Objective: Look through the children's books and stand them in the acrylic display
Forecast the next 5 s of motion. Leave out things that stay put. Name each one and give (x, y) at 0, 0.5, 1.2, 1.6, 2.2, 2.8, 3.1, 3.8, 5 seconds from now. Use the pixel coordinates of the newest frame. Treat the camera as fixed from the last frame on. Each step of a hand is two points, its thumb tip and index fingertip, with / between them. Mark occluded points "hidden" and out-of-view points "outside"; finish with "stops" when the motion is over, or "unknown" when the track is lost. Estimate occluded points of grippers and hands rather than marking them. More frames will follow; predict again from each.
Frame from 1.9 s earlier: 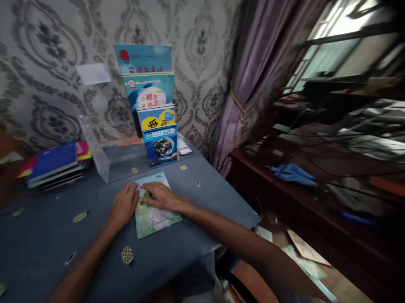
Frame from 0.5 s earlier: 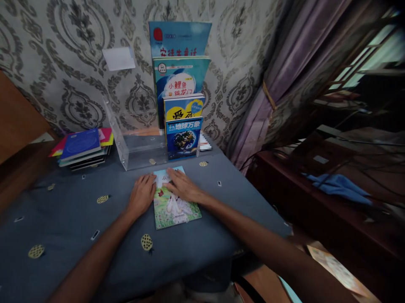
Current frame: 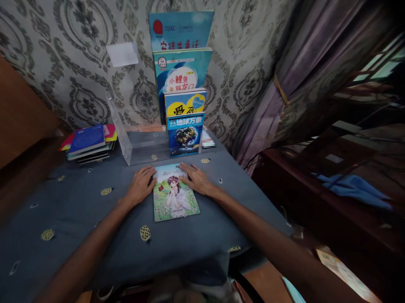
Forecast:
left hand: (155, 178)/(157, 172) (179, 171)/(185, 166) (192, 213)/(197, 205) (193, 217)/(192, 204) (189, 210)/(190, 205) (168, 183)/(170, 178) (158, 175)/(161, 169) (158, 175)/(161, 170) (188, 213)/(187, 203)
right hand: (180, 177)/(177, 167) (182, 178)/(181, 160) (186, 173)/(180, 161) (187, 174)/(179, 163) (187, 174)/(179, 167) (186, 176)/(178, 173) (171, 190)/(165, 187) (177, 174)/(171, 167) (179, 172)/(173, 166)

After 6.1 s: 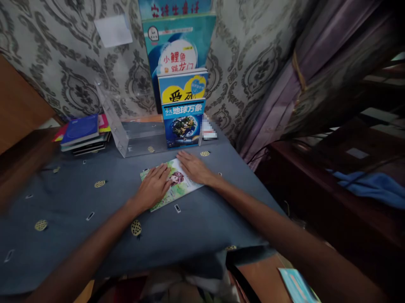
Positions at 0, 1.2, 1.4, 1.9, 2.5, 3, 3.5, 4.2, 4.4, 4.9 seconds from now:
left hand: (172, 180)/(173, 169) (190, 192)/(187, 181) (190, 190)/(187, 184) (187, 187)/(185, 187) (166, 175)/(167, 168) (164, 195)/(161, 180) (165, 203)/(165, 189) (164, 197)/(164, 194) (166, 201)/(164, 194) (161, 166)/(161, 163)
right hand: (179, 165)/(172, 158) (207, 189)/(199, 186) (211, 185)/(203, 182) (214, 181)/(205, 176) (204, 187)/(195, 184) (187, 176)/(179, 169) (185, 214)/(174, 211) (191, 192)/(184, 179) (193, 188)/(185, 181) (188, 172)/(183, 162)

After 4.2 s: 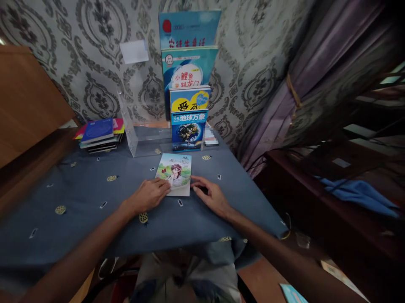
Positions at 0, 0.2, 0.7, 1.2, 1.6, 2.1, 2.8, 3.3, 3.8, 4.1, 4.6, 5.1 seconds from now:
left hand: (170, 191)/(169, 190) (172, 195)/(169, 190) (167, 166)/(168, 163) (166, 167)/(166, 165) (166, 167)/(166, 165) (170, 166)/(173, 160) (195, 196)/(202, 189) (163, 164)/(165, 161) (162, 166)/(165, 161) (162, 166)/(164, 161) (162, 166)/(164, 161) (173, 162)/(179, 160)
right hand: (194, 188)/(188, 177) (195, 185)/(189, 179) (192, 173)/(187, 164) (173, 166)/(167, 160) (187, 161)/(181, 153) (189, 161)/(183, 153) (187, 160)/(184, 152) (188, 161)/(182, 156) (166, 186)/(157, 184) (168, 199)/(160, 197) (183, 184)/(177, 176) (197, 175)/(189, 165)

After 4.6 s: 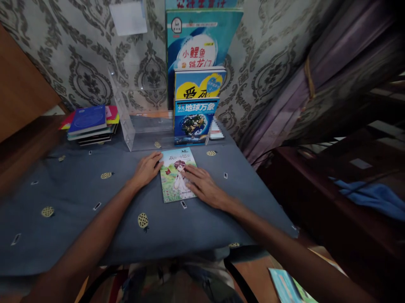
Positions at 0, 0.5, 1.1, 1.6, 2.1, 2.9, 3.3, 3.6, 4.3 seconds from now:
children's book with a girl on a green and pale blue cover: (179, 174) (179, 174) (179, 174) (179, 174) (181, 174) (165, 177) (164, 176) (165, 176) (169, 179)
left hand: (162, 162)/(164, 156) (174, 158)/(180, 155) (188, 165)/(198, 162) (198, 196)/(209, 194) (193, 190)/(201, 182) (189, 183)/(184, 179) (187, 178)/(184, 180) (190, 181)/(183, 181) (162, 163)/(159, 162)
right hand: (186, 184)/(179, 174) (202, 173)/(193, 162) (205, 169)/(199, 154) (205, 168)/(198, 156) (190, 155)/(183, 148) (199, 160)/(193, 161) (204, 155)/(197, 154) (203, 155)/(196, 155) (191, 164)/(185, 163)

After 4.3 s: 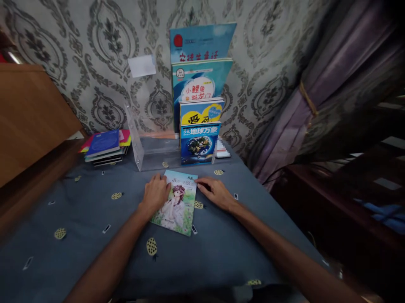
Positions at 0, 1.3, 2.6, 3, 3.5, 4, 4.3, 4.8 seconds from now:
children's book with a girl on a green and pale blue cover: (176, 200) (172, 192) (172, 191) (172, 191) (172, 191) (173, 192) (172, 192) (179, 197)
left hand: (169, 184)/(166, 183) (151, 176)/(158, 170) (151, 175)/(156, 170) (152, 174)/(156, 170) (154, 177)/(158, 170) (155, 176)/(157, 169) (158, 171)/(157, 170) (158, 164)/(163, 168)
right hand: (198, 185)/(192, 184) (180, 177)/(176, 172) (184, 176)/(177, 170) (196, 208)/(185, 202) (188, 201)/(181, 194) (184, 191)/(179, 182) (187, 190)/(183, 177) (190, 176)/(185, 178)

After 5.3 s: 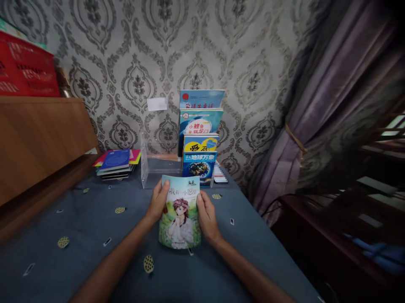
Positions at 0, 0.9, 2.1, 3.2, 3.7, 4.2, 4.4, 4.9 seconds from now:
children's book with a girl on a green and pale blue cover: (180, 211) (169, 220) (168, 216) (171, 230) (180, 217) (190, 200) (191, 196) (198, 178)
left hand: (169, 180)/(174, 179) (195, 235)/(199, 221) (166, 234)/(166, 233) (174, 214)/(165, 210) (171, 195)/(165, 202) (174, 202)/(173, 199) (175, 197)/(172, 199) (184, 178)/(181, 180)
right hand: (198, 194)/(189, 194) (202, 213)/(194, 206) (192, 208)/(185, 205) (191, 234)/(188, 226) (189, 219)/(188, 216) (203, 212)/(201, 211) (204, 205)/(202, 205) (208, 184)/(207, 183)

